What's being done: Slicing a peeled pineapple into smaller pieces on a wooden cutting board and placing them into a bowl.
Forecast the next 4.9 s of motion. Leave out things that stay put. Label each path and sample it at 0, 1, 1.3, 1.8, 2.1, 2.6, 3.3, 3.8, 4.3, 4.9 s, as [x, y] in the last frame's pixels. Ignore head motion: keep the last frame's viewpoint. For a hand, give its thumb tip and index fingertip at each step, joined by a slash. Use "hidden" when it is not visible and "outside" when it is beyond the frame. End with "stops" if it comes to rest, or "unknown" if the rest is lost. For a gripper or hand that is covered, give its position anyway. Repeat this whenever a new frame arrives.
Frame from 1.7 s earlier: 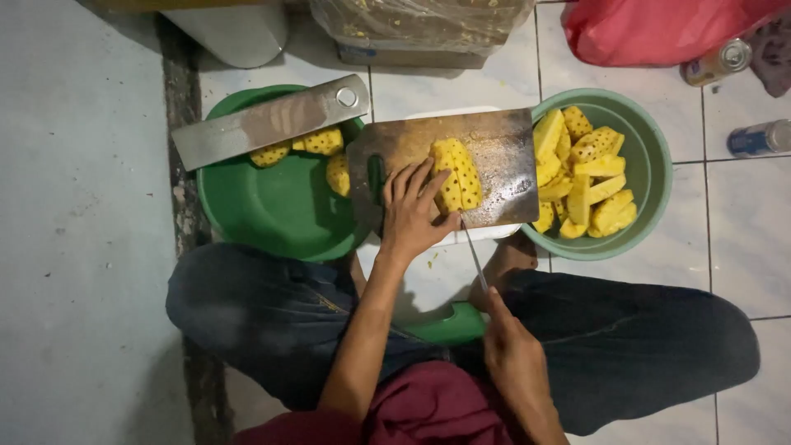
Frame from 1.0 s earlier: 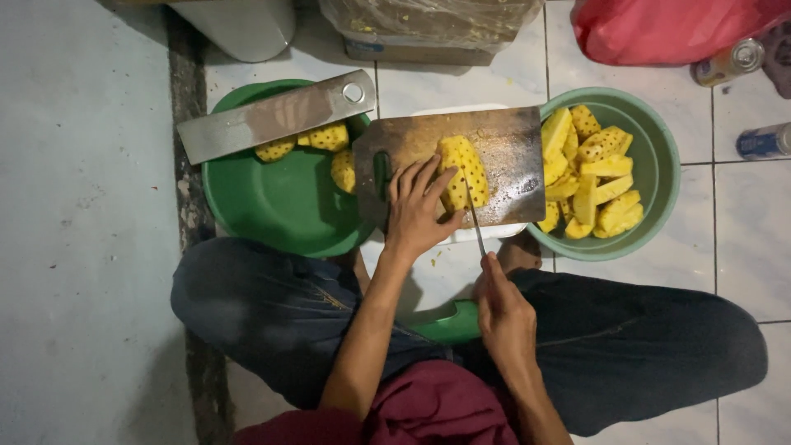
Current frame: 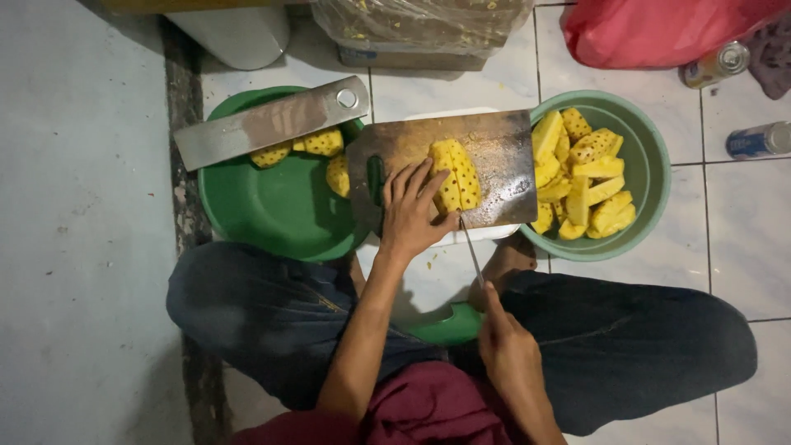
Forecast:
knife with pink handle: [477, 266] [463, 216] [481, 273] [481, 246] [472, 222] [463, 184] [456, 177] [493, 277] [485, 260] [496, 251]
left hand: [454, 215]/[447, 172] [453, 216]/[447, 172] [454, 217]/[445, 170] [452, 214]/[447, 170] [454, 212]/[449, 169] [456, 213]/[450, 171] [456, 212]/[448, 171] [450, 210]/[443, 169] [445, 210]/[425, 162] [453, 209]/[422, 166]
right hand: [485, 334]/[491, 284] [472, 269]/[469, 231] [497, 340]/[497, 295] [495, 314]/[497, 265] [480, 270]/[481, 232] [471, 220]/[468, 190] [463, 226]/[464, 186] [500, 339]/[506, 295] [497, 318]/[501, 275] [510, 300]/[509, 266]

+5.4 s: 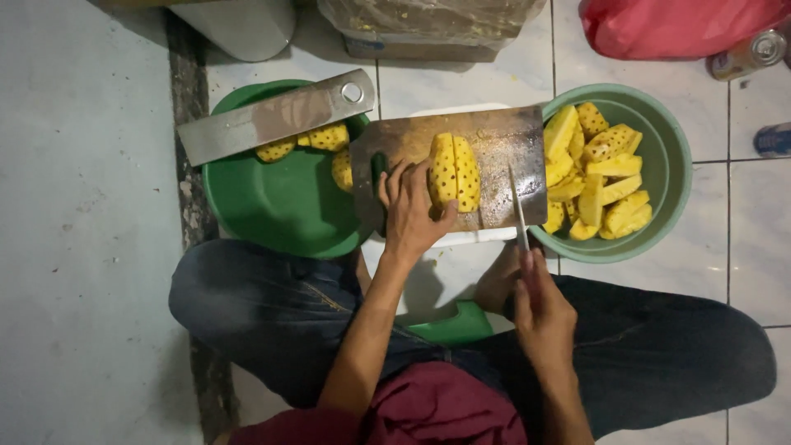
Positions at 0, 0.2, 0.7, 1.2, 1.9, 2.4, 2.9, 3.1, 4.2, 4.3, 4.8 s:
knife with pink handle: [522, 230] [515, 235] [525, 226] [526, 228] [534, 225] [550, 225] [568, 225] [581, 226] [533, 189] [537, 189] [556, 185]
peeled pineapple section, split lengthwise: [455, 173] [455, 174] [453, 174] [459, 170] [498, 178] [500, 173] [580, 171] [581, 159] stops
round peeled pineapple: [342, 169] [342, 169] [342, 169] [342, 169] [342, 169] [342, 169] hidden hidden [368, 164] [363, 164] [351, 172]
left hand: [453, 202]/[427, 162] [451, 201]/[431, 163] [462, 207]/[433, 156] [479, 201]/[445, 144] [510, 203]/[484, 147] [506, 204]/[483, 155] [582, 194]/[579, 145] [567, 171]/[558, 125] [376, 171]/[346, 161] [371, 165]/[344, 161] [359, 158]/[324, 181]
right hand: [522, 289]/[538, 253] [513, 286]/[525, 255] [515, 269]/[532, 240] [514, 270]/[532, 243] [523, 268]/[541, 242] [530, 268]/[552, 244] [540, 270]/[564, 247] [550, 270]/[577, 248] [562, 235]/[556, 192] [566, 229]/[564, 190] [572, 228]/[582, 214]

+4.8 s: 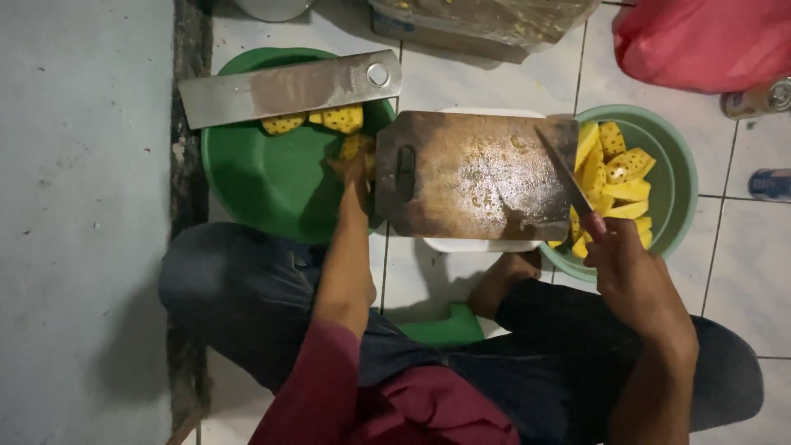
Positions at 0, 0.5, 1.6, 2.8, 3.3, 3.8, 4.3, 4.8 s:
knife with pink handle: [581, 201] [571, 217] [562, 229] [580, 229] [589, 224] [567, 235] [502, 226] [492, 222]
round peeled pineapple: [357, 156] [354, 162] [344, 181] [505, 167] [500, 177] [507, 192] [508, 191] [502, 188]
left hand: [368, 143]/[327, 161] [337, 157]/[344, 161] [344, 173]/[333, 168] [496, 169]/[478, 130] [485, 166]/[460, 144] [476, 162]/[453, 148] [489, 182]/[466, 162] [469, 220]/[469, 160]
right hand: [591, 248]/[603, 235] [586, 257]/[593, 255] [577, 271]/[588, 268] [600, 269]/[600, 257] [596, 265]/[593, 238] [563, 287]/[584, 241] [494, 291]/[513, 240] [492, 294]/[504, 238]

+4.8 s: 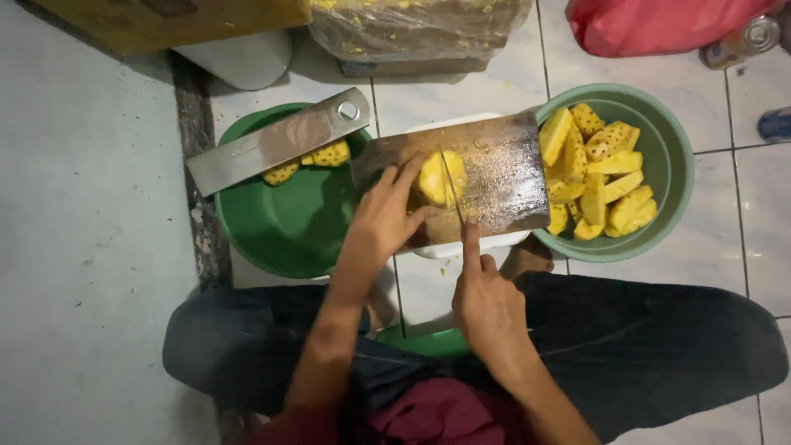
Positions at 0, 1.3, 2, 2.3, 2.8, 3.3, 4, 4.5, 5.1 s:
knife with pink handle: [459, 210] [456, 196] [479, 259] [499, 247] [468, 229] [460, 216] [465, 229] [452, 196] [481, 279]
left hand: [434, 213]/[422, 157] [429, 206]/[438, 175] stops
right hand: [472, 277]/[473, 222] [461, 253]/[474, 197] [495, 336]/[504, 271] [504, 316]/[512, 267] [482, 302]/[480, 247] [475, 278]/[469, 231] [475, 295]/[477, 250] [468, 254]/[459, 209] [490, 343]/[490, 299]

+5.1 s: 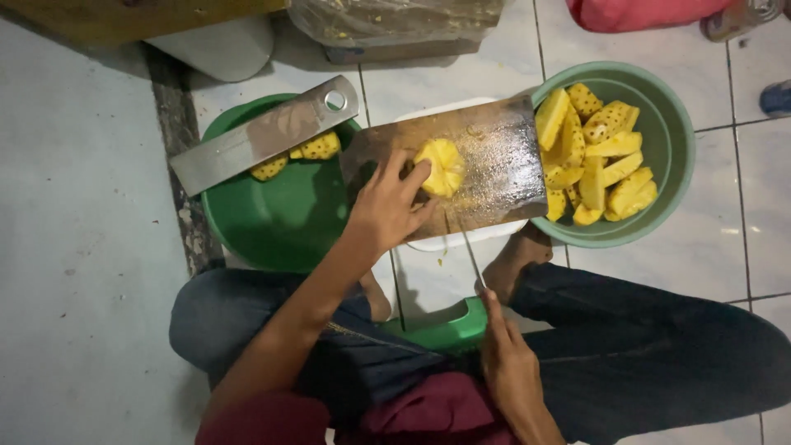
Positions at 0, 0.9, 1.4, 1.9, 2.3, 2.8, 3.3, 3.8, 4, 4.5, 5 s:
knife with pink handle: [477, 272] [459, 215] [497, 251] [457, 218] [447, 195] [456, 220] [459, 222] [482, 230] [465, 204] [459, 209] [451, 199]
right hand: [488, 336]/[487, 292] [473, 285]/[472, 235] [504, 321]/[507, 270] [471, 275]/[466, 236] [464, 257]/[456, 212] [466, 284]/[466, 242] [468, 280]/[471, 241] [490, 312]/[499, 246] [475, 258]/[477, 217] [478, 267]/[471, 220] [470, 259]/[463, 209]

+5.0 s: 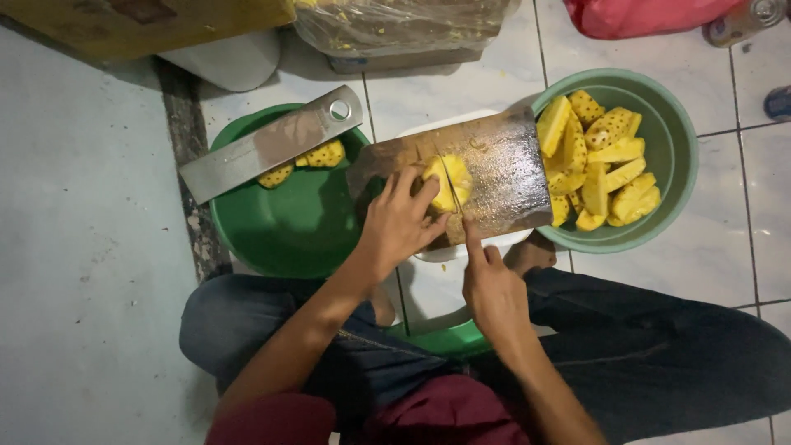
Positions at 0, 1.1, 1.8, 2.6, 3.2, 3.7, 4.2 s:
knife with pink handle: [459, 206] [476, 239] [471, 234] [469, 226] [466, 224] [467, 224] [486, 226]
right hand: [478, 265]/[470, 217] [493, 299]/[486, 254] [485, 294]/[483, 252] [484, 278]/[478, 240] [481, 278]/[473, 240] [486, 283]/[478, 233] [497, 300]/[499, 243]

